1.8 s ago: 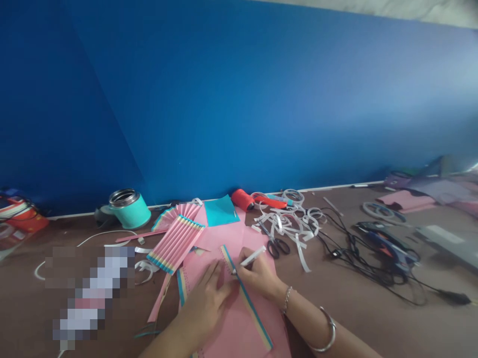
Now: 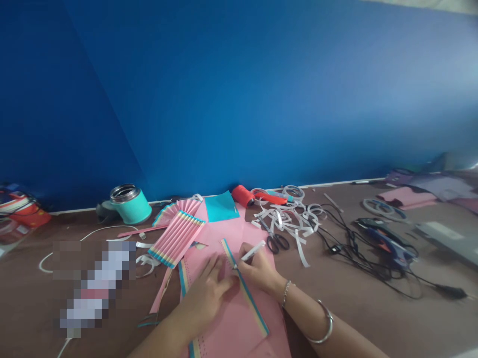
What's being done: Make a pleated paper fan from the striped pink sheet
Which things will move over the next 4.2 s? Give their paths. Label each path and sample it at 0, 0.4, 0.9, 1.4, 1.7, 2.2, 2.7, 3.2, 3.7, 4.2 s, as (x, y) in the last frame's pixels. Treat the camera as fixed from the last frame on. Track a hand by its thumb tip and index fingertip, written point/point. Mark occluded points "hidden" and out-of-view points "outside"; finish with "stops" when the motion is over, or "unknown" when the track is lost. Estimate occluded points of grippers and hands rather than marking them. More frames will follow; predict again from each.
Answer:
striped pink paper sheet: (225, 304) (224, 303) (224, 302) (224, 302) (222, 299) (222, 299) (222, 299) (222, 296) (221, 297) (219, 293)
left hand: (218, 288)/(236, 280) (219, 286)/(236, 279) (227, 292)/(240, 281) (228, 292)/(239, 282) (226, 289)/(239, 277) (216, 290)/(238, 278) (218, 289)/(239, 279) (215, 291)/(238, 281) (223, 293)/(240, 281) (222, 291)/(237, 279)

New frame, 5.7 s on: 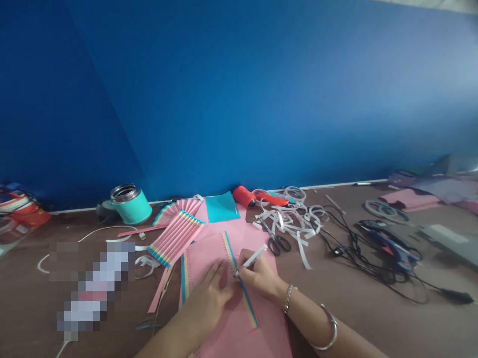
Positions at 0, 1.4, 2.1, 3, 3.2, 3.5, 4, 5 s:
striped pink paper sheet: (218, 291) (218, 289) (214, 283) (214, 282) (214, 283) (215, 283) (215, 283) (213, 278)
left hand: (215, 295)/(236, 286) (223, 294)/(241, 285) (222, 291)/(235, 284) (214, 297)/(238, 283) (214, 296)/(238, 282) (217, 295)/(237, 284) (222, 301)/(237, 288) (224, 297)/(238, 287)
right hand: (241, 272)/(242, 271) (242, 273)/(242, 273) (239, 262)/(242, 263) (240, 273)/(241, 272) (240, 272)/(241, 271) (241, 272)/(243, 271) (242, 277)/(241, 275) (241, 272)/(242, 272)

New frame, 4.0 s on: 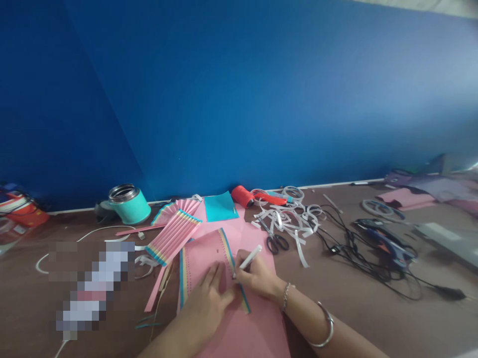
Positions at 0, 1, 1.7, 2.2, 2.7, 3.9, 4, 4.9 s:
striped pink paper sheet: (214, 281) (212, 276) (212, 276) (212, 276) (212, 277) (210, 272) stops
left hand: (221, 299)/(236, 287) (223, 296)/(236, 285) (224, 297)/(238, 287) (221, 298)/(237, 286) (216, 300)/(237, 291) (215, 295)/(238, 287) stops

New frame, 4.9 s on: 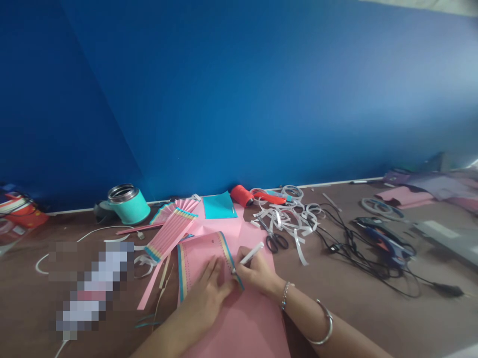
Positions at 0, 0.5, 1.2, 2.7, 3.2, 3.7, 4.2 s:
left hand: (212, 294)/(234, 282) (212, 293)/(233, 282) (222, 289)/(228, 262) (223, 285)/(229, 267) stops

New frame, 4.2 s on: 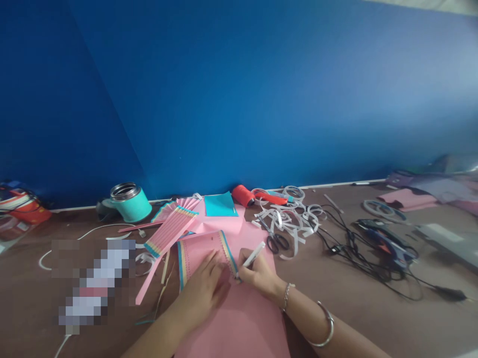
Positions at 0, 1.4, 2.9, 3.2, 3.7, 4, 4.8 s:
striped pink paper sheet: (208, 264) (208, 264) (221, 282) stops
white pen: (250, 258) (252, 258) (263, 238) (269, 246) (261, 247) (249, 248) (257, 231)
left hand: (226, 284)/(230, 267) (227, 285)/(230, 268) (239, 311)/(246, 298) (210, 265)/(215, 268) (183, 249)/(188, 250) (195, 258)/(198, 262) (213, 252)/(221, 254)
right hand: (241, 272)/(243, 271) (242, 274)/(245, 273) (255, 236)/(258, 245) (254, 238)/(250, 236) (248, 240)/(242, 234) (245, 251)/(240, 238) (261, 237)/(250, 223)

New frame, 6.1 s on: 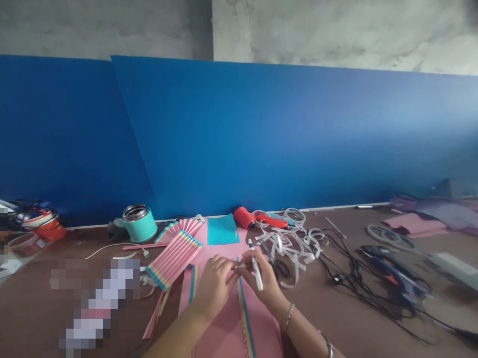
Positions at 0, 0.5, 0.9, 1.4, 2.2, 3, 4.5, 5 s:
striped pink paper sheet: (219, 306) (219, 306) (219, 306) (219, 305) (225, 253) (225, 271) stops
white pen: (256, 270) (265, 263) (262, 267) (255, 249) hidden (252, 241) stops
left hand: (239, 271)/(240, 268) (229, 266)/(232, 267) (239, 276)/(240, 282) (204, 273)/(213, 260) (204, 263)/(219, 258) (199, 305)/(208, 305) (201, 302)/(204, 308) (198, 307)/(206, 307)
right hand: (240, 267)/(243, 262) (260, 252)/(256, 270) (256, 255)/(252, 277) (263, 264)/(255, 241) (259, 264)/(246, 258) (256, 297)/(245, 302) (257, 292)/(258, 298) (259, 292)/(255, 295)

